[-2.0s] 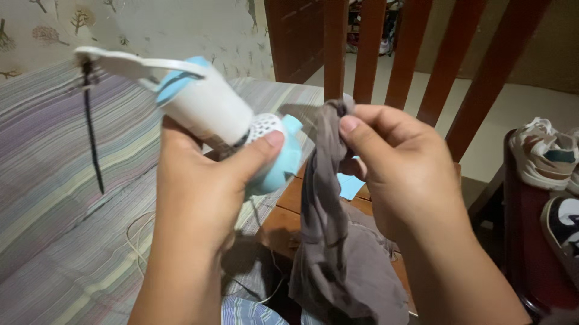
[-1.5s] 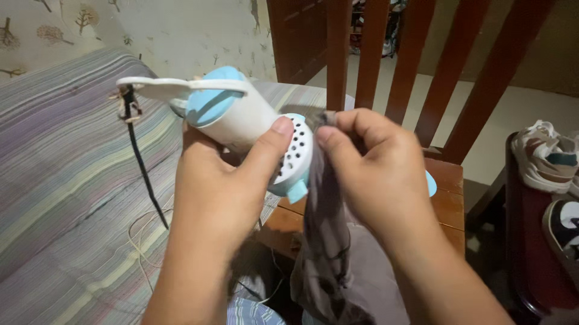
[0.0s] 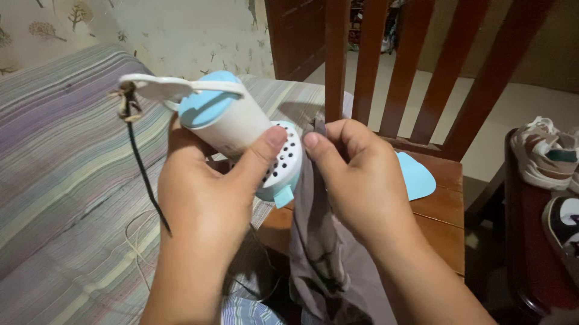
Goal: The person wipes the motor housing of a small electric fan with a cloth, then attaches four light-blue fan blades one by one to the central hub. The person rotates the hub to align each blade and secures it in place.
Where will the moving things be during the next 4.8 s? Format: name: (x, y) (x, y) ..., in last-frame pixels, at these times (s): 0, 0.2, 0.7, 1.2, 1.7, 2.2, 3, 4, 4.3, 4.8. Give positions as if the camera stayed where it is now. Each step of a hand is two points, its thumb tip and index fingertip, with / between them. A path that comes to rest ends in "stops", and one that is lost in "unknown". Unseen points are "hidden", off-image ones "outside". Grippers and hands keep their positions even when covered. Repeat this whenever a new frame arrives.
white and light-blue fan motor body: (251, 143) (241, 141) (250, 147) (260, 146) (247, 141) (269, 151) (297, 97) (316, 57) (296, 67) (284, 72)
gray cloth: (326, 244) (323, 244) (340, 241) (335, 252) (342, 240) (343, 255) (361, 259) (350, 249) (357, 221) (348, 223)
left hand: (276, 137)/(228, 116) (267, 133)/(219, 115) (273, 133)/(253, 135) (282, 142)/(256, 119) (260, 124)/(247, 108) (287, 147)/(273, 131) (324, 69)/(295, 55) (348, 17)/(303, 27) (330, 36)/(288, 34) (313, 47)/(267, 39)
right hand: (311, 139)/(309, 144) (305, 151)/(304, 143) (352, 104)/(342, 107) (313, 142)/(308, 150) (350, 102)/(332, 125) (320, 129)/(315, 140) (352, 108)/(342, 70) (356, 133)/(346, 97) (380, 91)/(365, 71) (356, 96)/(342, 95)

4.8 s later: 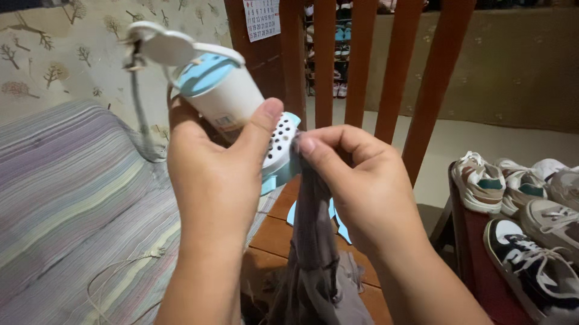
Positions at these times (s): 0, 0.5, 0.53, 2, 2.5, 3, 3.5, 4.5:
white and light-blue fan motor body: (249, 125) (272, 131) (269, 130) (236, 124) (267, 88) (290, 121) (253, 144) (226, 170)
gray cloth: (317, 253) (325, 250) (325, 250) (311, 253) (360, 218) (351, 244) (319, 251) (285, 284)
left hand: (271, 105)/(233, 98) (295, 117)/(266, 88) (292, 116)/(265, 89) (248, 98)/(221, 96) (289, 66)/(272, 81) (311, 107)/(292, 115) (274, 120)/(244, 115) (243, 145)/(235, 139)
right hand: (312, 141)/(301, 139) (334, 124)/(326, 110) (334, 126)/(327, 110) (332, 120)/(334, 108) (389, 40)/(403, 13) (358, 120)/(355, 103) (301, 165)/(298, 157) (263, 178)/(257, 149)

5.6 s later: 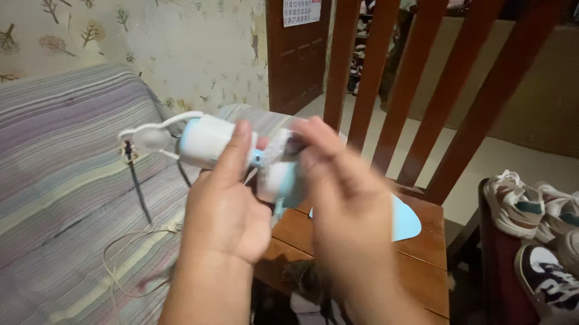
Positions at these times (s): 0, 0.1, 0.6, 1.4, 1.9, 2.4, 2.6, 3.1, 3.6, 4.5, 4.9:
white and light-blue fan motor body: (249, 155) (242, 157) (253, 157) (238, 154) (241, 153) (241, 148) (230, 143) (252, 145) (258, 154) (265, 168) (273, 163)
gray cloth: (312, 289) (377, 280) (314, 289) (313, 299) (316, 300) (322, 301) (307, 282) (325, 291) (325, 291) (316, 241) (332, 264)
left hand: (236, 123)/(248, 126) (228, 126)/(248, 128) (238, 129)/(260, 126) (226, 130)/(243, 130) (233, 127)/(235, 124) (234, 121)/(239, 121) (216, 110)/(221, 110) (240, 122)/(249, 117) (262, 144)/(263, 136) (277, 154)/(266, 120) (287, 144)/(282, 128)
right hand: (311, 160)/(306, 132) (279, 193)/(279, 141) (315, 165)/(325, 107) (287, 189)/(274, 152) (290, 183)/(271, 144) (293, 168)/(285, 118) (297, 191)/(292, 140) (332, 156)/(330, 118) (330, 196)/(324, 191) (294, 170)/(296, 130) (300, 161)/(296, 140)

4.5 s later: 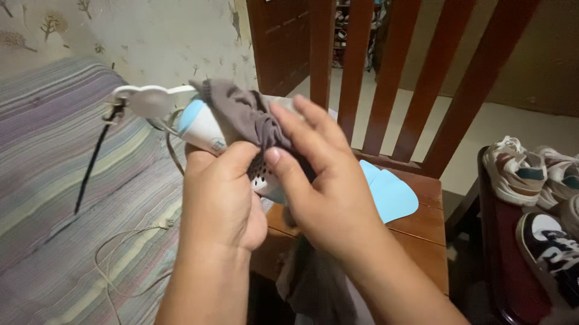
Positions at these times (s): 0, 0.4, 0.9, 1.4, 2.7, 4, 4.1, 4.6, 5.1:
white and light-blue fan motor body: (242, 153) (251, 147) (238, 129) (238, 132) (284, 154) (276, 144) (268, 138) (270, 142) (253, 115)
gray cloth: (303, 226) (321, 247) (314, 236) (311, 251) (348, 246) (331, 255) (316, 272) (315, 270) (306, 249)
left hand: (255, 137)/(240, 102) (263, 126)/(258, 109) (226, 119)/(235, 100) (244, 105)/(229, 88) (292, 138)/(293, 119) (270, 116)/(295, 111) (261, 111)/(284, 108) (265, 116)/(278, 111) (244, 92)/(269, 86)
right hand: (272, 153)/(271, 110) (279, 143)/(274, 121) (315, 195)/(286, 179) (278, 153)/(277, 108) (348, 107)/(333, 118) (382, 76)/(348, 77) (317, 117)/(303, 108) (321, 136)/(318, 119) (323, 151)/(322, 116)

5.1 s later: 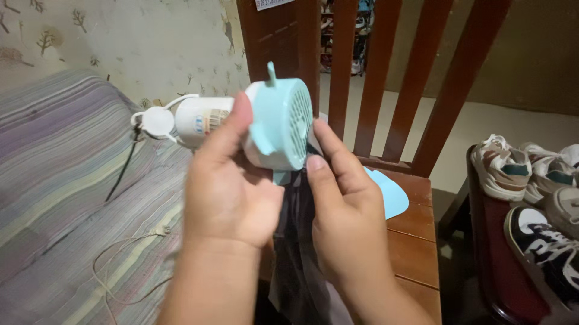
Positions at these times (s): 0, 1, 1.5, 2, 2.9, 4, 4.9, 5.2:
white and light-blue fan motor body: (244, 125) (252, 135) (276, 137) (278, 141) (273, 164) (286, 176) (265, 163) (266, 170)
gray cloth: (303, 253) (342, 272) stops
light-blue fan blade: (392, 195) (392, 195) (392, 195) (377, 196) (390, 75) (352, 25) (319, 3) (310, 10)
left hand: (234, 103)/(258, 96) (255, 125)/(255, 113) (278, 129)/(276, 124) (280, 134)/(280, 129) (260, 141)/(283, 143) (242, 132)/(291, 139) (214, 106)/(277, 117) (216, 115)/(279, 129)
right hand: (313, 156)/(312, 122) (338, 202)/(339, 188) (370, 200)/(388, 186) (373, 215)/(410, 190) (410, 85)/(397, 82) (356, 50)/(337, 53) (314, 53)/(306, 16) (314, 66)/(301, 29)

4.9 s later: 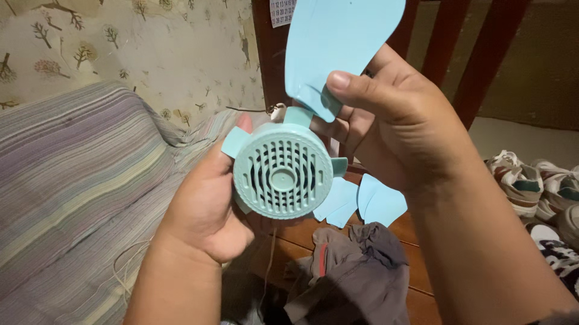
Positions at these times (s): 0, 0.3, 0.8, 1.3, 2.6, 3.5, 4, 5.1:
white and light-blue fan motor body: (282, 170) (283, 176) (285, 179) (291, 193) (310, 167) (310, 174) (314, 172) (317, 166)
light-blue fan blade: (337, 38) (330, 44) (307, 50) (315, 67) (353, 51) (319, 59) (313, 57) (280, 72)
left hand: (239, 118)/(294, 128) (241, 125)/(296, 139) (244, 138)/(296, 142) (238, 147)/(291, 166) (309, 154)/(313, 147) (290, 128)/(301, 135) (293, 124)/(302, 135) (317, 158)/(303, 145)
right hand: (331, 76)/(324, 42) (330, 87)/(319, 54) (308, 96)/(300, 52) (301, 137)/(297, 131) (334, 114)/(327, 117) (326, 123)/(316, 125) (332, 108)/(324, 115) (355, 114)/(347, 117)

